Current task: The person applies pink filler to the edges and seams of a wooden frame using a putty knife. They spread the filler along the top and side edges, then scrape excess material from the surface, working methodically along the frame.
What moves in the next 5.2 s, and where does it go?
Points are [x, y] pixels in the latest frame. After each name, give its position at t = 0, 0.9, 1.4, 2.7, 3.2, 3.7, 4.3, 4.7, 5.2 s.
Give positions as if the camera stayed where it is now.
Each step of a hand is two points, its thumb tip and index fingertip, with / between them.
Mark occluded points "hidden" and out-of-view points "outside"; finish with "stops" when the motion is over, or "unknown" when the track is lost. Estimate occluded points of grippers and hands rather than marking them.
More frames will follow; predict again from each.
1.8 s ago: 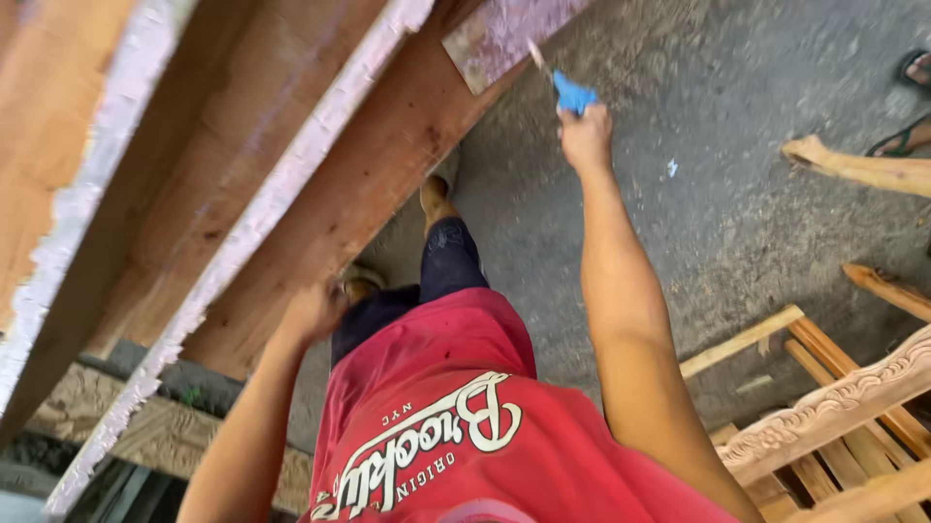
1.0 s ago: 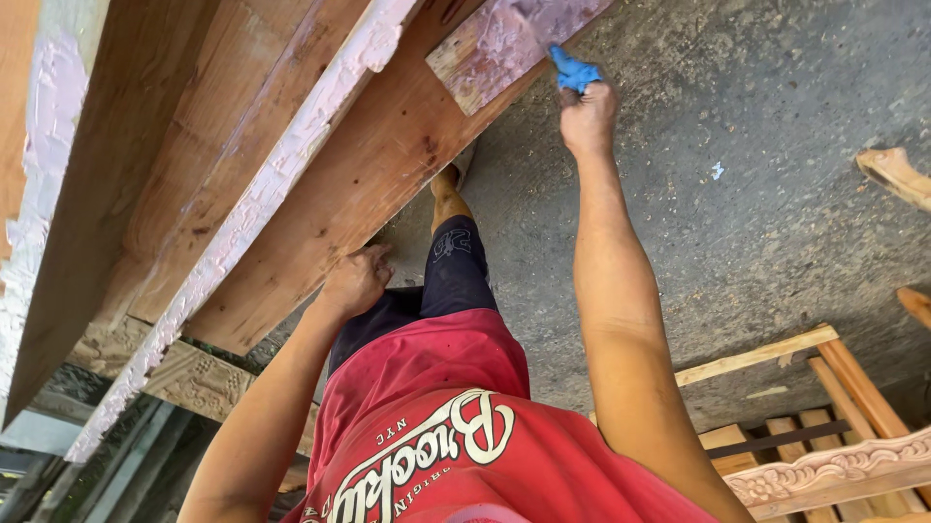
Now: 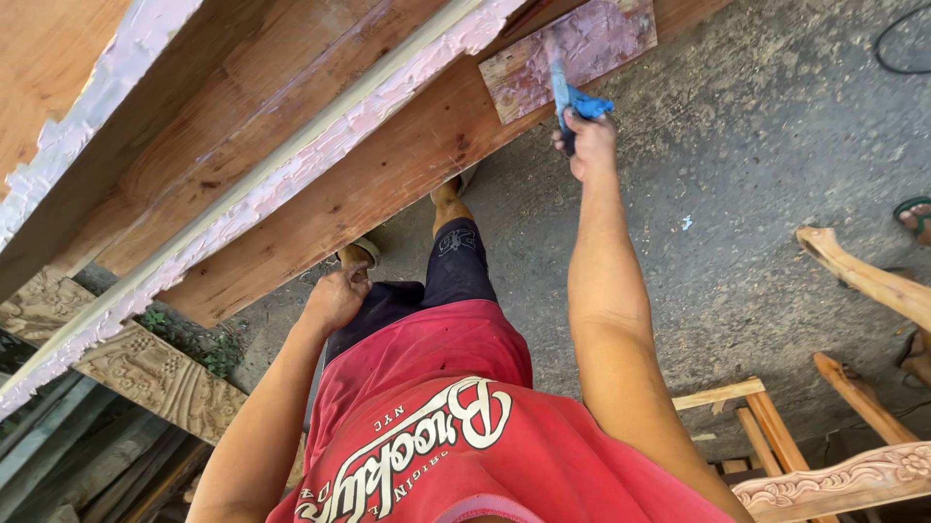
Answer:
putty knife with blue-wrapped handle: [564, 99] [266, 120] [31, 138] outside outside [13, 330] [14, 319] outside [38, 308]
left hand: [368, 284]/[364, 264] [236, 389]/[235, 375] [205, 413]/[203, 404] outside outside outside outside outside outside
right hand: [561, 97]/[560, 90] [174, 172]/[178, 167] [1, 128]/outside outside [7, 338]/outside [32, 346]/[23, 339] [24, 335]/[35, 331] [19, 345]/[7, 338] [63, 328]/[54, 323]

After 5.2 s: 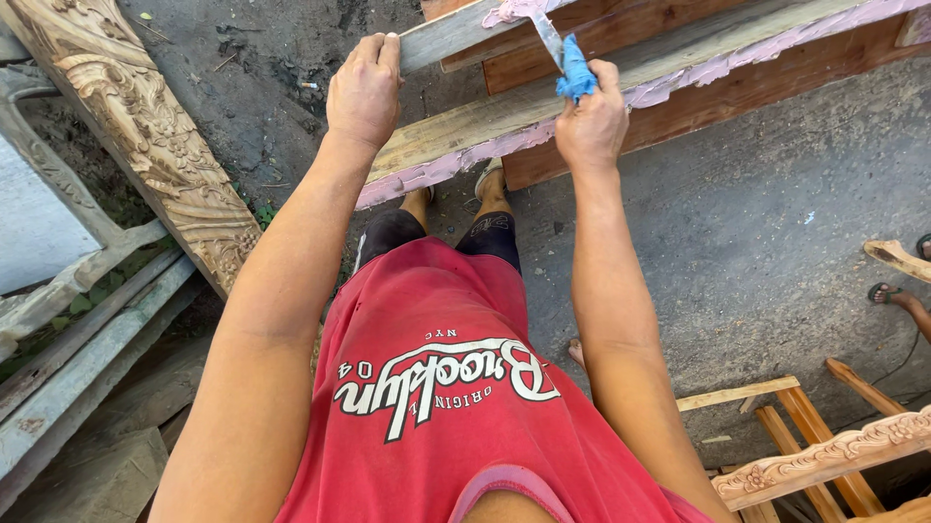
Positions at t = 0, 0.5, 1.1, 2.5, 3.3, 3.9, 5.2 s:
putty knife with blue-wrapped handle: [572, 61] [522, 70] [480, 77] [502, 87] [530, 54] [489, 65] [489, 77]
left hand: [394, 78]/[392, 37] [395, 68]/[399, 31] [389, 65]/[398, 28] [392, 67]/[393, 27] [398, 62]/[396, 20] [399, 64]/[399, 23] [402, 62]/[390, 11]
right hand: [569, 95]/[570, 85] [525, 97]/[518, 87] [484, 106]/[478, 99] [504, 110]/[505, 102] [529, 78]/[537, 65] [495, 96]/[485, 88] [491, 104]/[485, 88]

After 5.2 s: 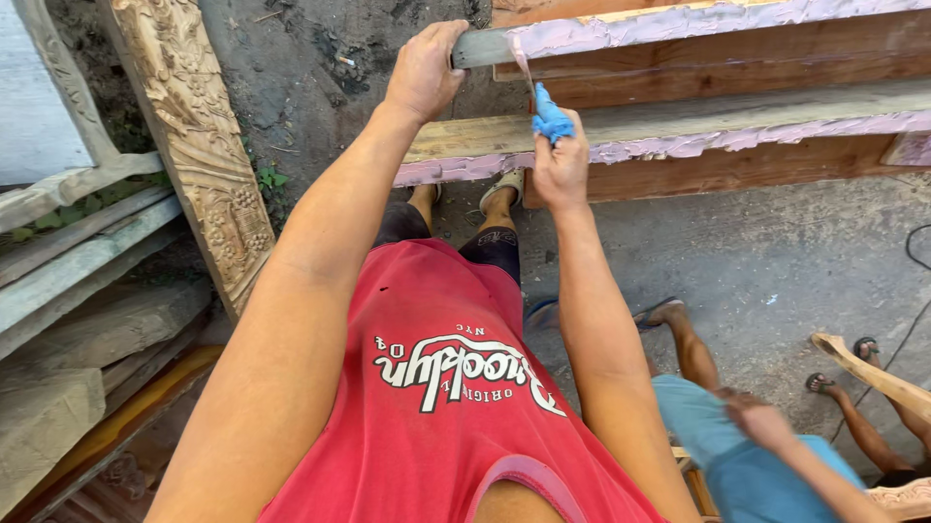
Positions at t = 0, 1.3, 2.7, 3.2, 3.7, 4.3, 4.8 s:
putty knife with blue-wrapped handle: [544, 105] [541, 94] [514, 100] [583, 93] [517, 99] [494, 102] [563, 104]
right hand: [539, 129]/[538, 113] [542, 131]/[543, 117] [509, 128]/[514, 125] [569, 122]/[572, 114] [515, 128]/[512, 114] [492, 132]/[491, 125] [551, 125]/[560, 118]

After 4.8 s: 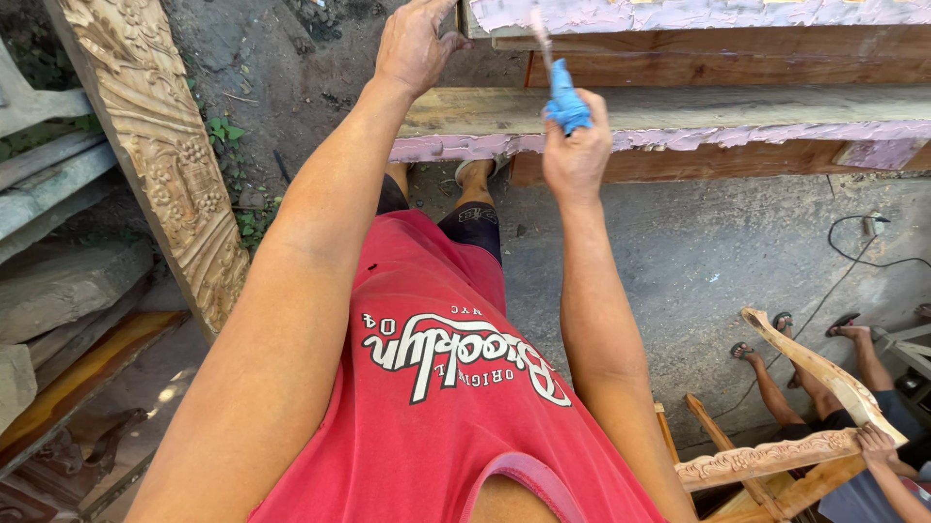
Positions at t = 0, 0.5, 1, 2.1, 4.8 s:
putty knife with blue-wrapped handle: [561, 87] [563, 82] [586, 84] [578, 81] [503, 79]
right hand: [548, 108]/[557, 101] [553, 103]/[558, 97] [569, 106]/[574, 101] [566, 100]/[568, 90] [512, 116]/[504, 92]

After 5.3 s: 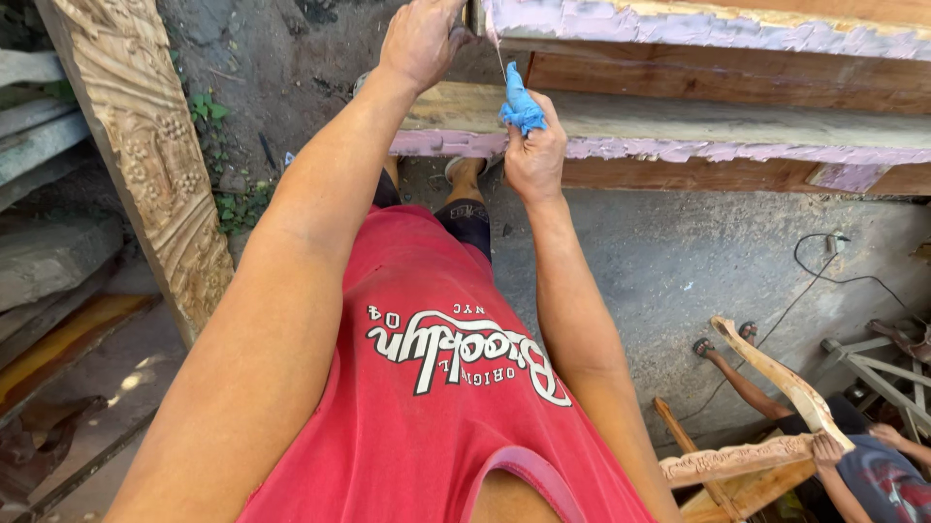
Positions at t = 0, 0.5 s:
putty knife with blue-wrapped handle: [515, 87] [576, 77]
right hand: [514, 110]/[517, 93] [567, 106]/[565, 94]

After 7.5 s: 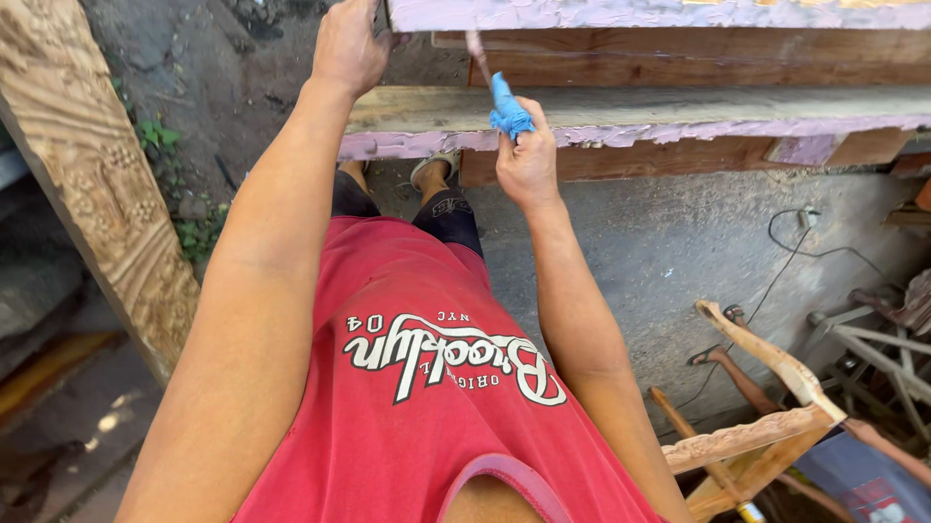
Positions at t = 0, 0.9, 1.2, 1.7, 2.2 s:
putty knife with blue-wrapped handle: [502, 96] [615, 85] [587, 111] [613, 229] [711, 116]
right hand: [509, 123]/[510, 106] [585, 106]/[587, 96] [571, 139]/[578, 123] [602, 240]/[611, 231] [704, 128]/[700, 112]

